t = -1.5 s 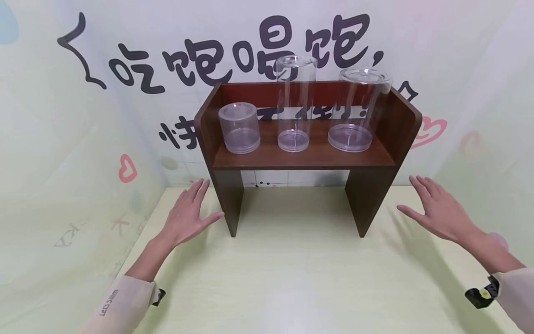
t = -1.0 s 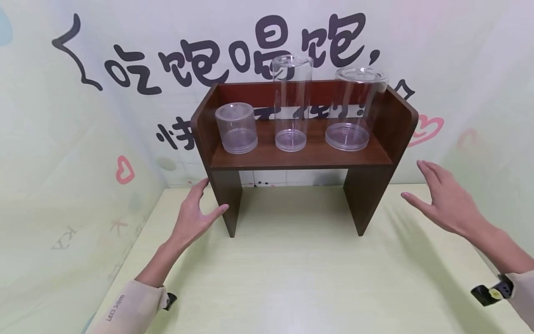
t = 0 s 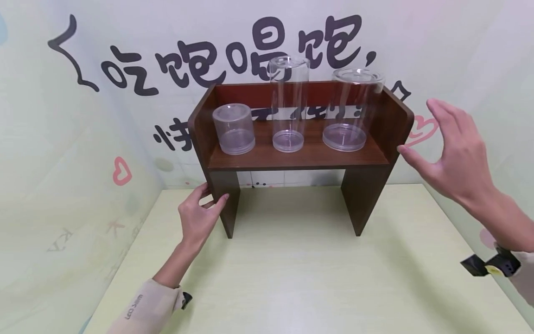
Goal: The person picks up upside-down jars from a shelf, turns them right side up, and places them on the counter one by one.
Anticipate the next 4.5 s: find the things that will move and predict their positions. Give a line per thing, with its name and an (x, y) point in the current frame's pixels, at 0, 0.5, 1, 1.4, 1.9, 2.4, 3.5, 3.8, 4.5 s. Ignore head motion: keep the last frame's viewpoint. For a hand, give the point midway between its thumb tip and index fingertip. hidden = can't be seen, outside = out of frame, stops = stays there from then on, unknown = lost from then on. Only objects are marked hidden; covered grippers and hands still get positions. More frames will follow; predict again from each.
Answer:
large wide clear plastic jar: (351, 110) (351, 110) (351, 110) (351, 110) (352, 112) (352, 117) (346, 157) (338, 169) (327, 186)
right hand: (406, 126) (372, 100) (347, 82) (340, 82) (340, 85) (344, 92) (346, 139) (345, 148) (346, 172)

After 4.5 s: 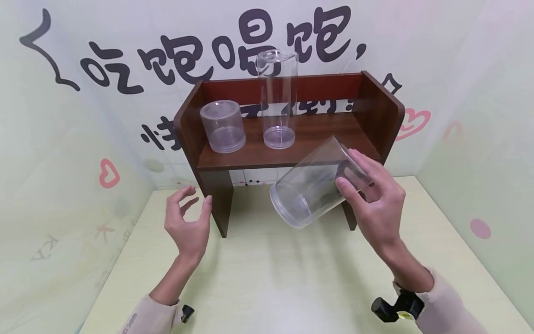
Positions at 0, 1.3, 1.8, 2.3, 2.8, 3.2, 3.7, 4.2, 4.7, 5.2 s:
large wide clear plastic jar: (319, 183) (298, 204) (286, 211) (262, 216) (248, 227) (236, 234) (226, 240) (218, 247) (217, 250) (214, 250)
left hand: (195, 192) (260, 216) (251, 215) (241, 215) (232, 223) (224, 227) (217, 233) (210, 239) (211, 236) (219, 206)
right hand: (337, 168) (319, 196) (307, 207) (335, 206) (368, 193) (365, 180) (362, 175) stops

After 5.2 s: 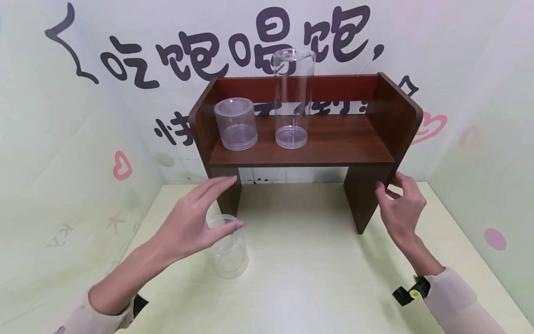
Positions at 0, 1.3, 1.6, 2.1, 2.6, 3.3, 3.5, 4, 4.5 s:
short clear plastic jar: (237, 123) (237, 123) (237, 123) (238, 123) (238, 124) (241, 125) (243, 128) (254, 149) (272, 178)
left hand: (232, 203) (240, 114) (242, 111) (244, 112) (246, 113) (243, 114) (242, 117) (248, 138) (263, 169)

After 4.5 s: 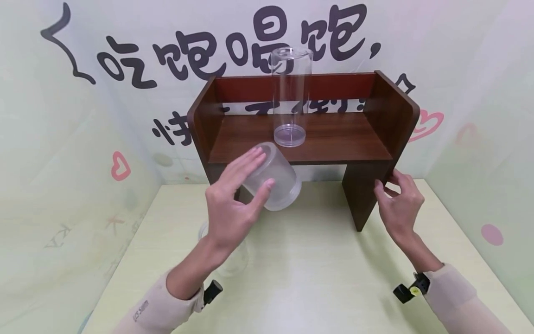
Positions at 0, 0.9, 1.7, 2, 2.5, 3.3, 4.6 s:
short clear plastic jar: (271, 176) (304, 211) (309, 212) (312, 213) (314, 216) (332, 220) (384, 235)
left hand: (262, 168) (288, 199) (284, 199) (285, 203) (290, 206) (257, 197) (210, 172)
right hand: (374, 174) (375, 184) (322, 223) (314, 223) (312, 221) (327, 223) (378, 235)

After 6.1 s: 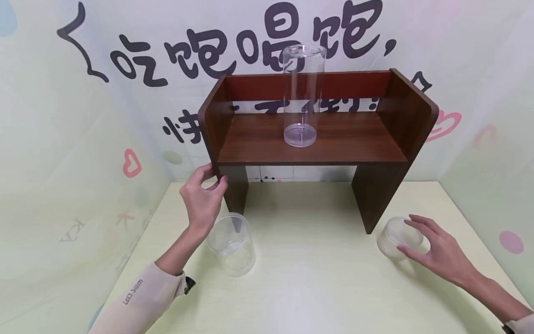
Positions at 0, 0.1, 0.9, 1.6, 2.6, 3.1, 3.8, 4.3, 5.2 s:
tall narrow clear plastic jar: (302, 96) (302, 96) (302, 96) (302, 96) (302, 96) (301, 96) (312, 93) (333, 96) (350, 152)
right hand: (395, 235) (395, 234) (371, 217) (333, 155) (305, 70) (287, 63) (305, 60) (336, 60) (362, 124)

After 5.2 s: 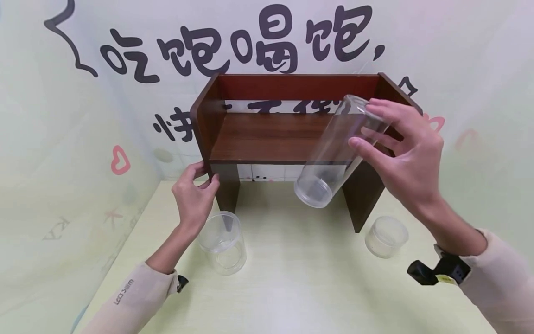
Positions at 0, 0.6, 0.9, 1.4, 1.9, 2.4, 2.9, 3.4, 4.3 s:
tall narrow clear plastic jar: (340, 152) (337, 173) (333, 179) (327, 187) (330, 195) (321, 204) (304, 210) (282, 210) (280, 234)
left hand: (207, 168) (206, 167) (202, 167) (252, 193) (286, 212) (278, 217) (267, 214) (263, 206) (274, 221)
right hand: (353, 125) (353, 152) (355, 159) (354, 172) (358, 185) (346, 196) (370, 194) (374, 183) (375, 180)

